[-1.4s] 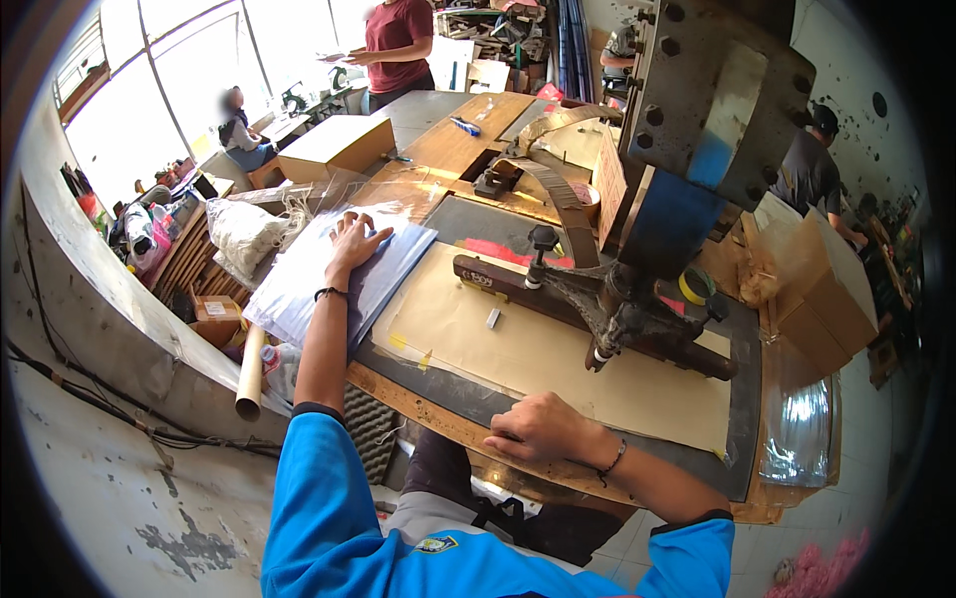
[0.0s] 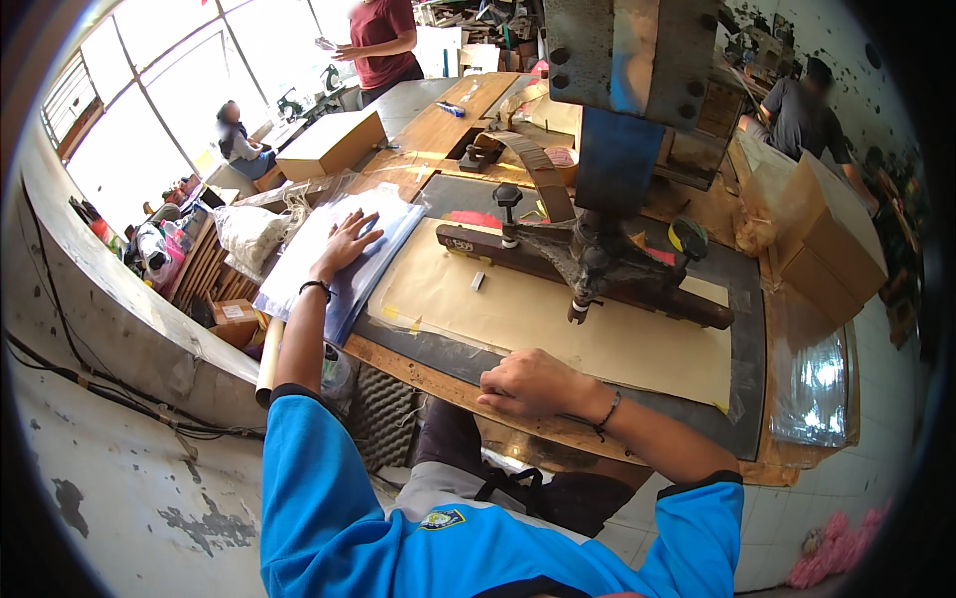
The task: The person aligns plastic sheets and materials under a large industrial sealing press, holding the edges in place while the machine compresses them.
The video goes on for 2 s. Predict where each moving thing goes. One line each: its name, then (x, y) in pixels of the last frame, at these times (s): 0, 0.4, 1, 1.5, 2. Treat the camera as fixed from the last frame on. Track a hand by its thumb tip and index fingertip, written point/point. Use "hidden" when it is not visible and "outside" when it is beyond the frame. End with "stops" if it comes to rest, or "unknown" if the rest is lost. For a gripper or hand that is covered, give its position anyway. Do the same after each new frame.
left hand: (378, 234)/(375, 216) (361, 211)/(353, 236) (365, 217)/(354, 227) (363, 217)/(352, 225) (368, 219)/(355, 208)

